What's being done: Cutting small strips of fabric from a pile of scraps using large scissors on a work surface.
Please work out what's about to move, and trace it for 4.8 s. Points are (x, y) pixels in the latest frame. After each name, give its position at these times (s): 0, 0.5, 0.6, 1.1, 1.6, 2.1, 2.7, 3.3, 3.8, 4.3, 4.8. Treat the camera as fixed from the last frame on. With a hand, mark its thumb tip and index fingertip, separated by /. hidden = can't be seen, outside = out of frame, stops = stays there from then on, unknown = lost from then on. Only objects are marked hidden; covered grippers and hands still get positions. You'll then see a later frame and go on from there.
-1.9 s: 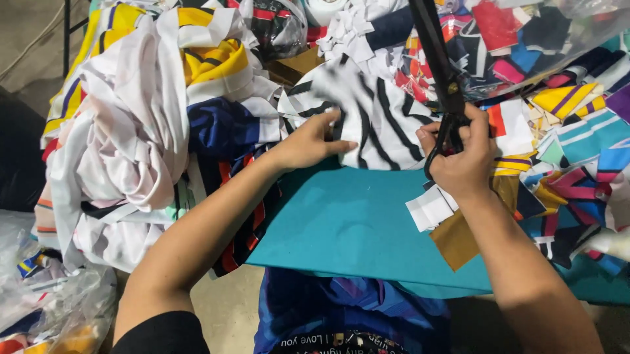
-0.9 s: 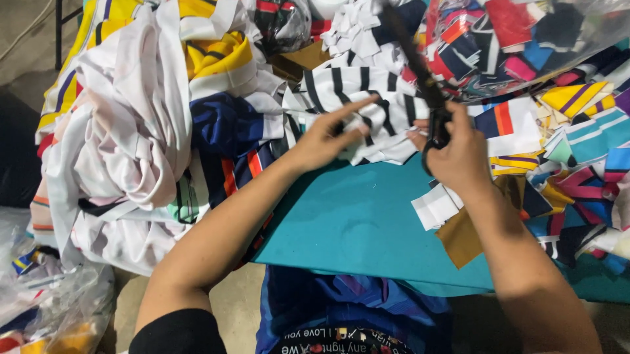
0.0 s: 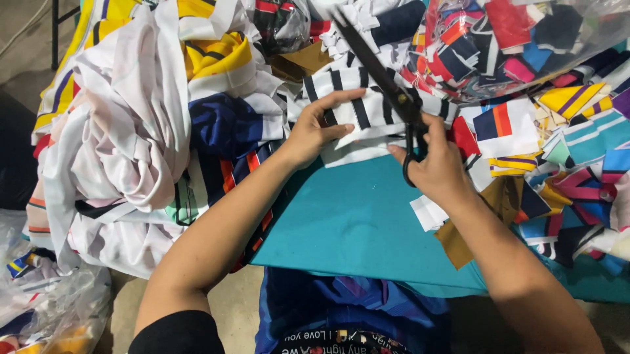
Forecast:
large black scissors: (399, 98) (429, 102) (427, 104) (387, 105) (392, 75) (395, 113) (391, 177) (358, 169) (348, 161) stops
black-and-white striped fabric strip: (372, 111) (375, 113) (369, 108) (364, 110) (356, 100) (349, 93) (345, 92) (338, 87) (341, 86) stops
left hand: (353, 122)/(363, 86) (354, 122)/(359, 90) (345, 114)/(350, 81) (346, 116)/(350, 85) (342, 109)/(342, 73) (339, 105)/(325, 58) (334, 97)/(329, 66) (335, 109)/(329, 62) stops
right hand: (387, 149)/(412, 118) (394, 167)/(412, 138) (397, 180)/(404, 143) (399, 174)/(372, 138) (359, 128)/(381, 91) (415, 164)/(395, 130) (459, 229)/(389, 197) (402, 217)/(360, 204) (375, 206)/(347, 194) (369, 215)/(346, 192) (366, 215)/(345, 191)

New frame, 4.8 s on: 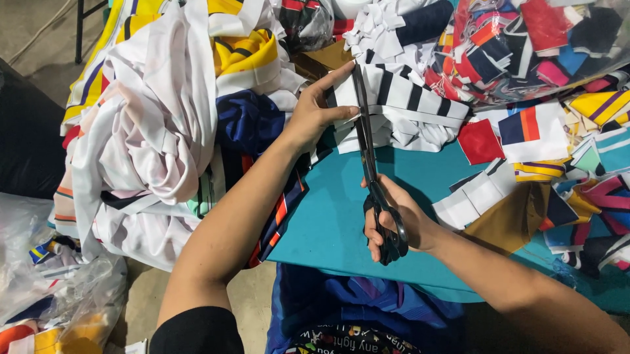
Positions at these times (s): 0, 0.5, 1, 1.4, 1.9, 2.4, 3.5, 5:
right hand: (385, 217)/(362, 193) (390, 214)/(362, 193) (391, 215)/(363, 191) (389, 214)/(363, 192) (387, 216)/(362, 192) (382, 213)/(359, 191) (373, 214)/(360, 190) (385, 216)/(358, 186)

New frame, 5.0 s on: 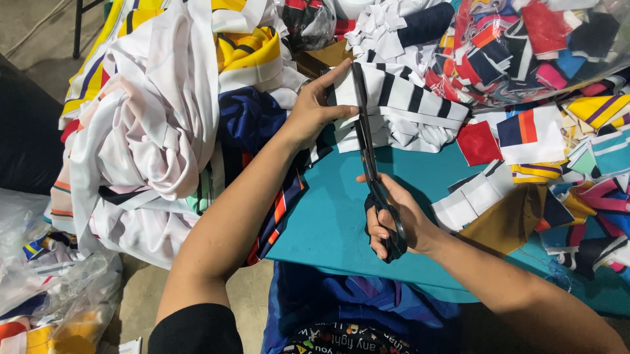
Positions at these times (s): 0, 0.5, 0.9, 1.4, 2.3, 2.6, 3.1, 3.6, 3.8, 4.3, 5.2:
right hand: (385, 214)/(357, 185) (382, 211)/(358, 187) (369, 214)/(357, 185) (368, 217)/(358, 186) (385, 212)/(359, 185) (387, 213)/(361, 188) (382, 212)/(361, 190) (389, 213)/(361, 189) (390, 213)/(361, 188) (384, 211)/(361, 188) (373, 214)/(360, 185)

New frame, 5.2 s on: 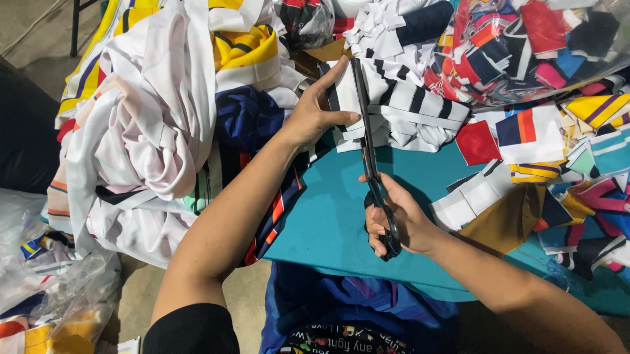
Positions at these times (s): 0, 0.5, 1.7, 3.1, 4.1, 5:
left hand: (357, 118)/(347, 59) (351, 99)/(344, 59) (354, 110)/(346, 57) stops
right hand: (370, 214)/(358, 184) (372, 210)/(358, 185) (373, 212)/(359, 186) (369, 213)/(357, 186) (384, 211)/(358, 186) (370, 211)/(358, 185)

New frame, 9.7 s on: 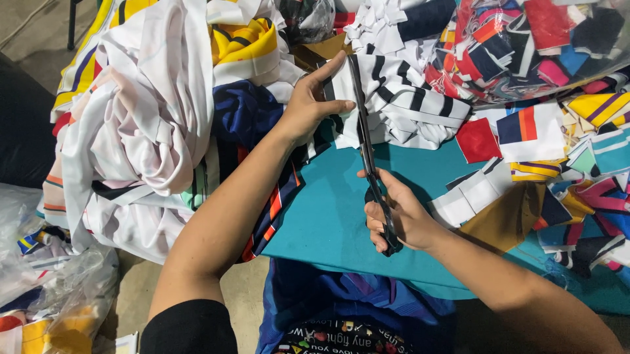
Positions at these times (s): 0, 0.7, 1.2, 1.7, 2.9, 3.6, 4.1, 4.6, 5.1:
left hand: (352, 106)/(343, 54) (354, 111)/(346, 53) (351, 101)/(345, 53) (352, 105)/(345, 50) (349, 105)/(344, 49) (346, 88)/(342, 50) (346, 105)/(346, 48) (343, 90)/(341, 50) (352, 106)/(344, 48)
right hand: (366, 207)/(356, 179) (372, 207)/(358, 178) (365, 208)/(356, 178) (370, 210)/(357, 177) (370, 212)/(355, 179) (365, 213)/(356, 180) (363, 219)/(356, 181) (361, 222)/(354, 180) (372, 212)/(357, 180)

